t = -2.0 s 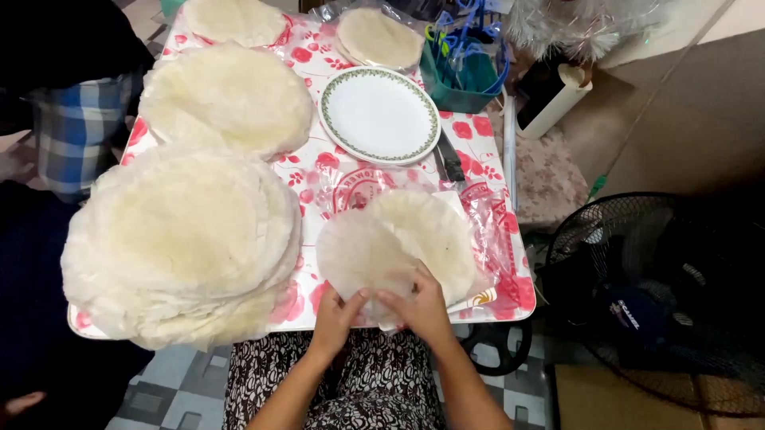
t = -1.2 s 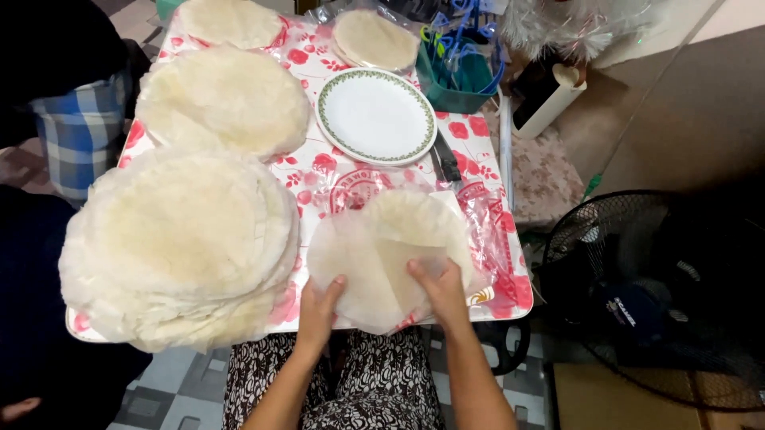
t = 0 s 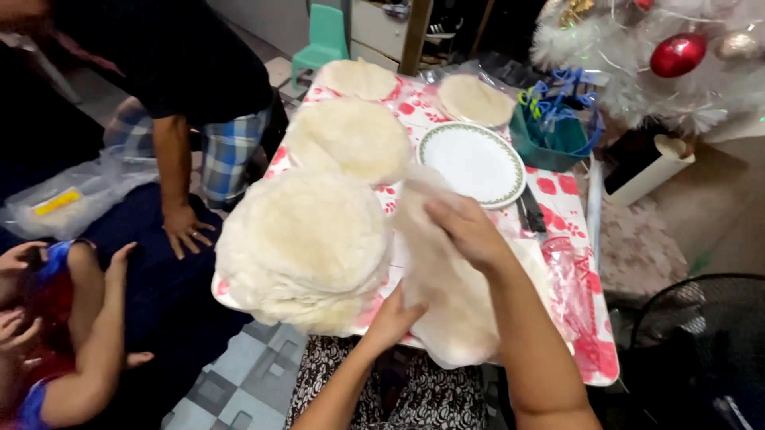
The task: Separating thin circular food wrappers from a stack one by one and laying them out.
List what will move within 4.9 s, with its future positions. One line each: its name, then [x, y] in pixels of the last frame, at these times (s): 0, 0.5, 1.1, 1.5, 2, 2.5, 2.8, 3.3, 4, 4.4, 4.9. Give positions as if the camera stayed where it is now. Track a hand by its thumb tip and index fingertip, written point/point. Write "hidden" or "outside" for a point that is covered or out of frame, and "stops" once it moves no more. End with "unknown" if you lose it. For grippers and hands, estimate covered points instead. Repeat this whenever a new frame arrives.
thin round pale wrapper: [428, 233] [318, 228] stops
thin round pale wrapper: [452, 317] [438, 313] [449, 292] [446, 293] [455, 302] [444, 295] [441, 297] [445, 309] [486, 299] [514, 306] [538, 312]
thin round pale wrapper: hidden hidden hidden hidden hidden hidden hidden [427, 302] [418, 299] [408, 291] [399, 280]
left hand: [426, 304]/[418, 273] [420, 298]/[416, 271] [405, 295]/[417, 306] [406, 314]/[410, 313] [408, 301]/[411, 299] [426, 303]/[427, 312] [424, 305]/[421, 314] [424, 291]/[427, 308] [392, 274]/[397, 286] [364, 263]/[368, 277] [401, 246]/[402, 242]
right hand: [428, 204]/[413, 199] [393, 198]/[400, 165] [406, 319]/[413, 300] [408, 320]/[418, 299] [450, 305]/[448, 303] [465, 300]/[464, 304] [454, 301]/[462, 289] [453, 297]/[451, 302] [531, 279]/[528, 304] [576, 279]/[562, 290] [569, 291]/[566, 291]

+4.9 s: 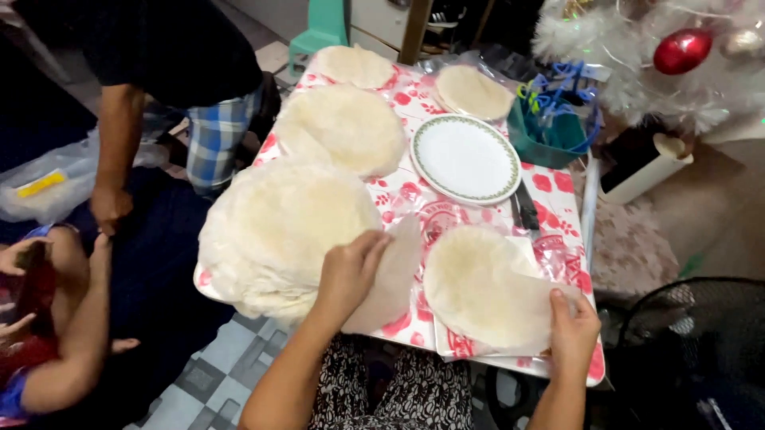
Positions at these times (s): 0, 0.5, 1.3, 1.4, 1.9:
thin round pale wrapper: [526, 313] [526, 300] [312, 202] [307, 220] [307, 220]
thin round pale wrapper: [385, 277] [317, 222] [320, 263] hidden hidden
left hand: [386, 243]/[387, 239] [258, 183]/[226, 159] [264, 190]/[248, 156] [262, 197]/[229, 157] [425, 306]/[433, 296]
right hand: [557, 292]/[555, 293] [545, 285]/[561, 267] [349, 182]/[356, 142] [370, 185]/[379, 146] [467, 317]/[465, 308]

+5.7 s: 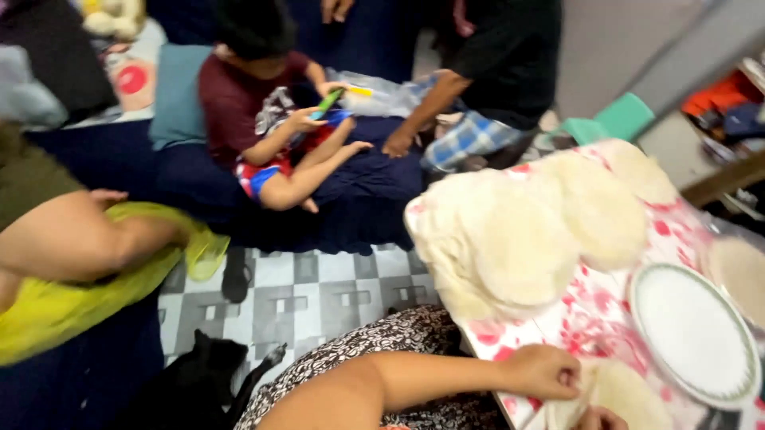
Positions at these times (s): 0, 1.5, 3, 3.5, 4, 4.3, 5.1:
thin round wrapper with dark speck: [610, 400] outside outside hidden hidden hidden hidden
left hand: [575, 392]/[568, 386] [574, 403]/[577, 389] outside/[628, 404] outside/[639, 411] [530, 379]/[536, 388] [511, 397]/[520, 401] [515, 413]/[535, 415]
right hand: [592, 407]/[592, 403] [593, 428]/outside outside unknown

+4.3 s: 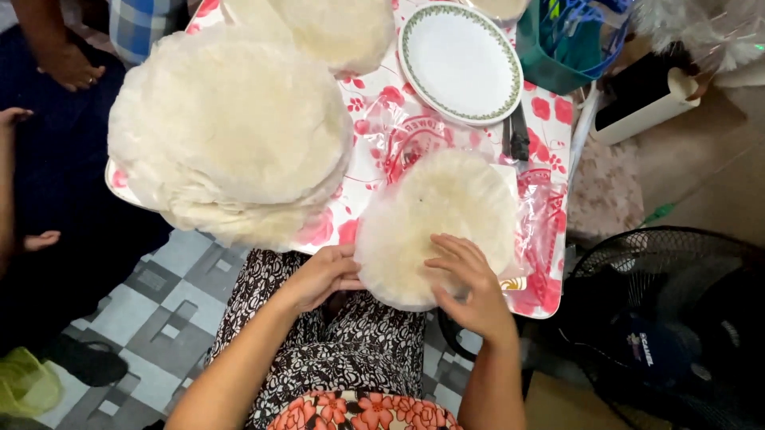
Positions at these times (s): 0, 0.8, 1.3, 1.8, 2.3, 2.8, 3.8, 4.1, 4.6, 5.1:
thin round pale wrapper: [412, 248] [416, 243] [419, 240] [410, 245] [426, 241] [436, 240] [341, 108] [249, 102] [249, 115] [249, 115]
thin round pale wrapper: hidden hidden hidden hidden hidden hidden [394, 236] [390, 235] [397, 225] [398, 219]
left hand: [363, 265]/[376, 254] [370, 281]/[388, 261] [385, 287]/[394, 263] [381, 265]/[385, 248] [391, 248]/[391, 255] [376, 221]/[374, 238] [355, 208]/[365, 210] [354, 208]/[364, 207] [325, 198]/[360, 213] [361, 238]/[368, 239]
right hand: [432, 290]/[421, 266] [372, 297]/[376, 279] [392, 283]/[390, 284] [433, 264]/[426, 263] [460, 246]/[455, 258] [486, 234]/[477, 247] [393, 24]/[394, 21] [328, 65]/[337, 21] [330, 268]/[348, 238] [378, 243]/[375, 241]

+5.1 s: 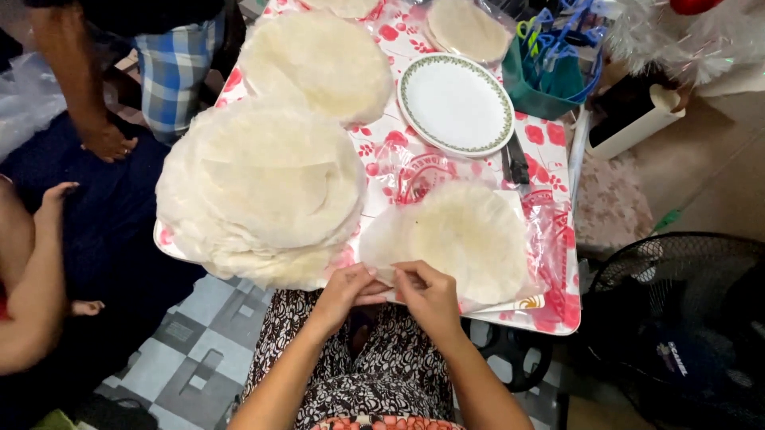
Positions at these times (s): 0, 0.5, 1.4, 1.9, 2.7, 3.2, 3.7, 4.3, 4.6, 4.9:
thin round pale wrapper: [412, 248] [416, 248] [426, 281] [461, 276] [534, 257] [492, 245] [481, 238] stops
thin round wrapper with dark speck: hidden hidden hidden [404, 278] [398, 262] [380, 270] [391, 268] [407, 283] [418, 286] [418, 284]
left hand: [380, 269]/[387, 270] [387, 269]/[392, 264] [404, 254]/[411, 264] [384, 237]/[394, 255] [363, 223]/[370, 253] [360, 238]/[365, 236] [365, 243]/[352, 231] [336, 243]/[342, 205] [308, 217]/[299, 217] [298, 218]/[288, 223]
right hand: [396, 273]/[393, 271] [396, 275]/[397, 276] [424, 276]/[432, 264] [504, 243]/[495, 258] [597, 250]/[589, 254] [553, 221]/[534, 236] [426, 241]/[424, 231] [417, 278]/[411, 268] [428, 271]/[424, 273] [428, 270]/[424, 271]

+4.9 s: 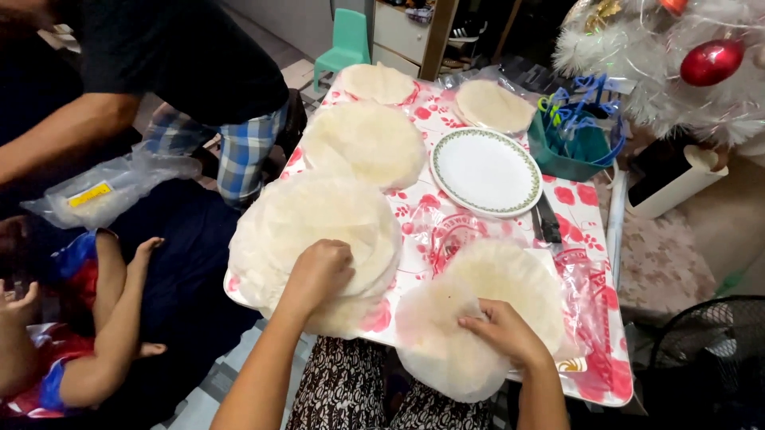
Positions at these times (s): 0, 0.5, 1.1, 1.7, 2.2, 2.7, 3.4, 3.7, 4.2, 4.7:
thin round pale wrapper: [512, 284] [512, 284] [512, 284] [512, 284] [512, 284] [512, 284] [500, 293] [500, 297] [503, 291] [530, 285]
thin round wrapper with dark speck: [452, 338] [453, 339] [453, 303] [331, 225] [322, 236] stops
left hand: [342, 269]/[333, 274] [343, 233]/[340, 239] [309, 251]/[310, 239] [298, 275]/[296, 261] [278, 279]/[263, 264] [427, 340]/[428, 325] [452, 320]/[451, 324] [450, 321]/[449, 329] [458, 317]/[447, 319] [459, 319]/[446, 321]
right hand: [459, 321]/[455, 323] [461, 321]/[456, 321] [447, 288]/[443, 288] [333, 193]/[339, 168] [343, 267]/[331, 250] [458, 335]/[459, 320] [470, 317]/[470, 317] [501, 309]/[508, 299] [535, 276]/[535, 279] [588, 272]/[588, 274]

